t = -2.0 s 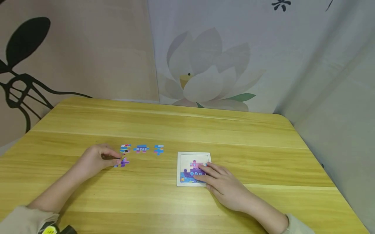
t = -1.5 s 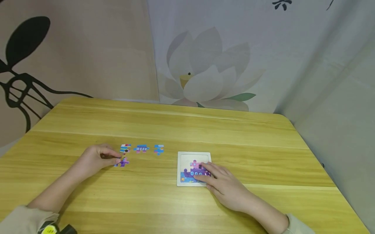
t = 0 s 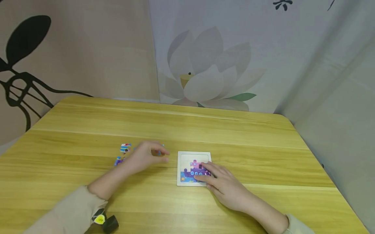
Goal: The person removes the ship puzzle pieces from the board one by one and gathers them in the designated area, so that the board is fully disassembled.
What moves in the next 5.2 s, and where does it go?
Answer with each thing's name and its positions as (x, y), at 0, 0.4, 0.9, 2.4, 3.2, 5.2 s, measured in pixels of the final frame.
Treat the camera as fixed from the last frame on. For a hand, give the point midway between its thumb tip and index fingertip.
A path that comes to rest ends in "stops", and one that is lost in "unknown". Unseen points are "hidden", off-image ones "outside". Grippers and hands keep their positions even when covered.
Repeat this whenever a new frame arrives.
pink animal puzzle piece: (195, 167) (195, 167) (195, 167) (196, 165) (194, 162) (142, 162)
left hand: (166, 158) (179, 159) (189, 162) (193, 164) (191, 155) (140, 155)

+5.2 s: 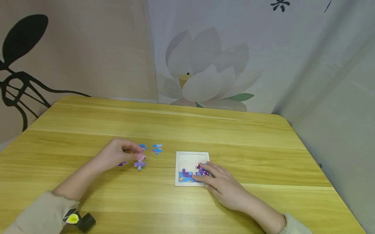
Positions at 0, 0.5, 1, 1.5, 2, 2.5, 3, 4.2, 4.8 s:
left hand: (138, 155) (138, 157) (137, 157) (137, 157) (140, 155) (160, 158) (180, 160) (198, 168) (198, 167)

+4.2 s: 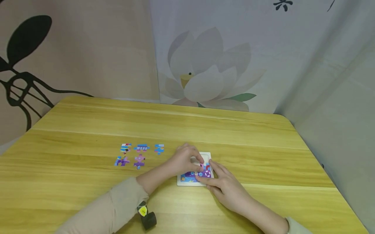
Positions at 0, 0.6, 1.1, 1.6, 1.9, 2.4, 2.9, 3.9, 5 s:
pink, red and blue puzzle piece: (205, 167) (205, 167) (205, 166) (206, 164) (204, 163) (193, 161) (178, 161) (159, 161) (158, 162)
left hand: (200, 168) (200, 167) (200, 167) (200, 163) (199, 161) (189, 158) (174, 159) (154, 160) (155, 161)

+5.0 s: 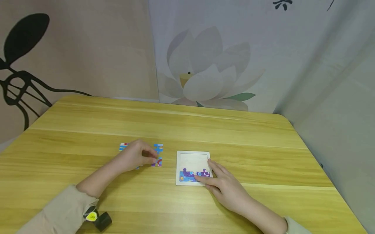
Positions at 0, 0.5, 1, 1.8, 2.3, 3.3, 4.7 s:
blue and purple corner puzzle piece with orange spot: (185, 176) (185, 176) (185, 176) (185, 176) (184, 175) (178, 172) (131, 180)
left hand: (153, 161) (165, 162) (178, 170) (183, 176) (183, 176) (175, 167) (130, 174)

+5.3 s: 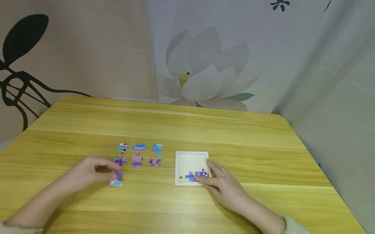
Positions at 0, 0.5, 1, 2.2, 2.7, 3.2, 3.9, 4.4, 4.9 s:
left hand: (116, 173) (113, 172) (112, 173) (134, 171) (163, 177) (180, 176) (188, 177) stops

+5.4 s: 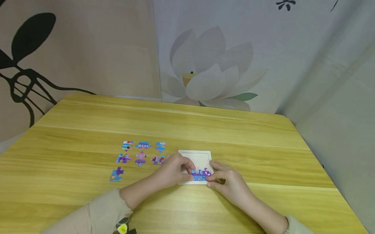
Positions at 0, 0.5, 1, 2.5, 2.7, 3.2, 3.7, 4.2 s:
blue and purple porthole puzzle piece: (197, 175) (196, 172) (185, 169) (140, 173) stops
left hand: (190, 176) (189, 169) (178, 167) (134, 170) (132, 170) (133, 171) (134, 172) (137, 170)

